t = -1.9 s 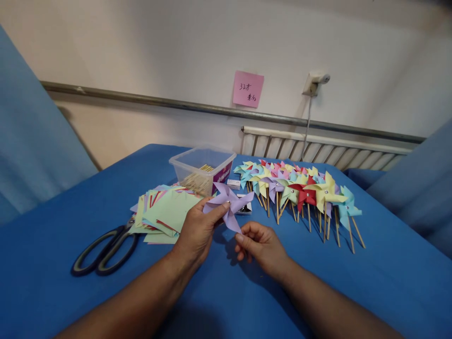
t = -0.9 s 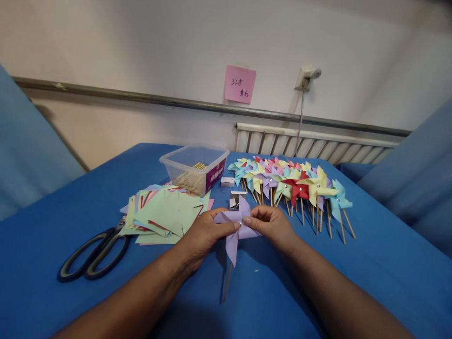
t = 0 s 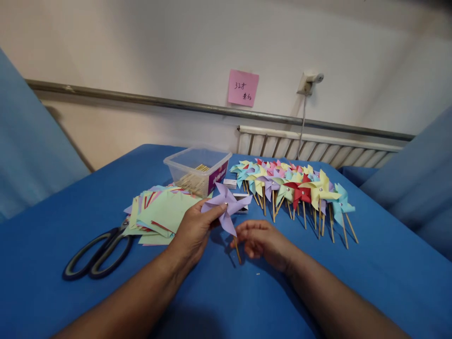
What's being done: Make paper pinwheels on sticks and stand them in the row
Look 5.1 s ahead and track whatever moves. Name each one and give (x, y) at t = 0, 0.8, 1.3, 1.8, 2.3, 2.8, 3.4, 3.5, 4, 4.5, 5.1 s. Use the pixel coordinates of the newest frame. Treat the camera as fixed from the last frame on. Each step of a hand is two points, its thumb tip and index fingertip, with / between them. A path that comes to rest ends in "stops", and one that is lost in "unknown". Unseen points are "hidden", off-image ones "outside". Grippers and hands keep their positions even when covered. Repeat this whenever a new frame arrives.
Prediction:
purple paper pinwheel on a stick: (227, 206) (232, 199) (228, 206) (225, 201) (225, 201) (230, 199) (280, 175) (310, 184) (376, 204) (362, 198) (333, 194)
left hand: (229, 205)/(228, 201) (237, 213)/(236, 209) (231, 205)/(230, 203) (228, 201)/(225, 200) (229, 200)/(224, 198) (230, 201)/(229, 199) (234, 208)/(234, 206) (236, 211)/(236, 209) (243, 217)/(241, 215) (245, 219)/(243, 217) (248, 221)/(245, 220)
right hand: (239, 231)/(236, 234) (232, 233)/(237, 236) (229, 241)/(234, 244) (232, 234)/(233, 239) (230, 237)/(233, 235) (229, 234)/(236, 234) (271, 204)/(274, 210) (296, 210)/(297, 215) (361, 225)/(359, 232) (356, 220)/(353, 226) (336, 222)/(337, 230)

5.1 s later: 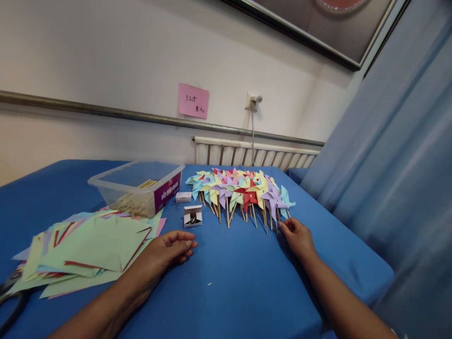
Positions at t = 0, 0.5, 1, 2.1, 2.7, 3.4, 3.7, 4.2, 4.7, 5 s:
light green pinwheel paper: (97, 244) (97, 244) (97, 244) (97, 244) (107, 247) (101, 247) (101, 237) (122, 232) (161, 248) (162, 246)
left hand: (197, 240)/(196, 239) (200, 251)/(199, 248) unknown
right hand: (279, 222)/(282, 229) (264, 233)/(267, 239) (187, 242)/(189, 241) (185, 264)/(184, 266) (184, 269)/(182, 269) (184, 269)/(181, 270) (184, 270)/(181, 271) (182, 250)/(182, 245) (189, 243)/(187, 238) (188, 243)/(187, 239)

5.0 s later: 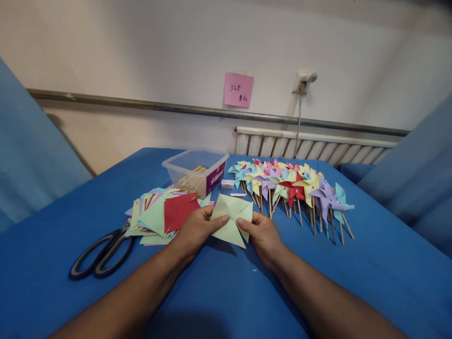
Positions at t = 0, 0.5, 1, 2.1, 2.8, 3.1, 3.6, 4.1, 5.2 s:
light green pinwheel paper: (232, 219) (231, 218) (231, 219) (235, 224) (236, 220) (218, 215) (221, 216) (226, 220) (229, 219)
left hand: (231, 218)/(230, 216) (229, 215)/(226, 218) (227, 211)/(226, 212) (232, 218)/(235, 229) (235, 216)/(237, 209) (223, 211)/(225, 204) (225, 212)/(229, 205) (232, 217)/(236, 211) (233, 221)/(232, 224)
right hand: (238, 221)/(235, 217) (235, 224)/(232, 218) (239, 219)/(232, 223) (247, 212)/(248, 216) (249, 210)/(251, 211) (245, 229)/(242, 207) (236, 227)/(235, 230) (239, 223)/(241, 229) (241, 222)/(245, 216)

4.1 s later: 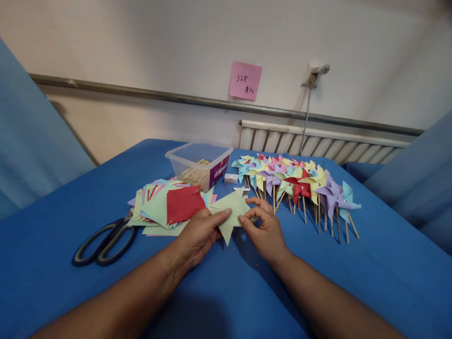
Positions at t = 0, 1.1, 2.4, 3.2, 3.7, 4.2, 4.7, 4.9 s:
left hand: (235, 211)/(239, 205) (236, 215)/(235, 218) (241, 220)/(239, 223) (232, 212)/(233, 213) (237, 216)/(237, 213) stops
right hand: (242, 217)/(244, 223) (243, 216)/(248, 210) (240, 216)/(246, 208) (237, 226)/(237, 228) (245, 218)/(245, 224) (244, 219)/(244, 224) (243, 219)/(245, 225) (243, 219)/(245, 220)

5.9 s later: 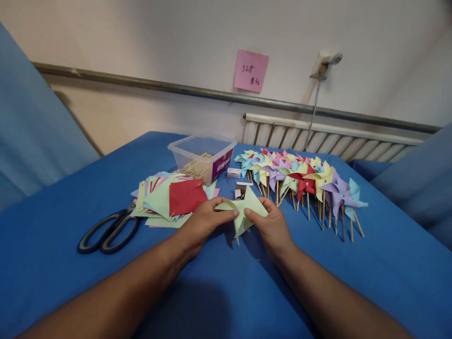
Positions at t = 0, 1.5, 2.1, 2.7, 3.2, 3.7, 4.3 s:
light green pinwheel paper: (242, 212) (234, 209) (235, 214) (235, 216) (239, 222) (238, 239) (241, 215)
left hand: (241, 213)/(239, 209) (237, 210)/(237, 204) (238, 211)/(235, 208) (240, 214)/(233, 211) (242, 220)/(236, 215) (241, 238)/(240, 223) (242, 214)/(234, 201)
right hand: (244, 209)/(249, 204) (242, 217)/(244, 223) (245, 222)/(247, 227) (246, 223)/(248, 228) (244, 214)/(248, 200) (240, 237)/(239, 215) (243, 209)/(250, 204)

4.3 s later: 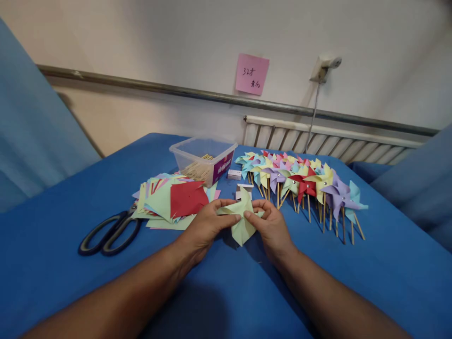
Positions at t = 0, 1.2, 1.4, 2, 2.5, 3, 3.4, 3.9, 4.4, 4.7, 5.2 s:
light green pinwheel paper: (242, 217) (235, 211) (237, 211) (238, 213) (235, 215) (236, 216) (239, 217) stops
right hand: (244, 211)/(252, 206) (243, 221)/(243, 225) (245, 218)/(247, 224) (243, 217)/(245, 225) (243, 221)/(241, 224) (244, 223)/(246, 231) (248, 219)/(250, 227) (251, 219)/(252, 227) (248, 222)/(249, 228) stops

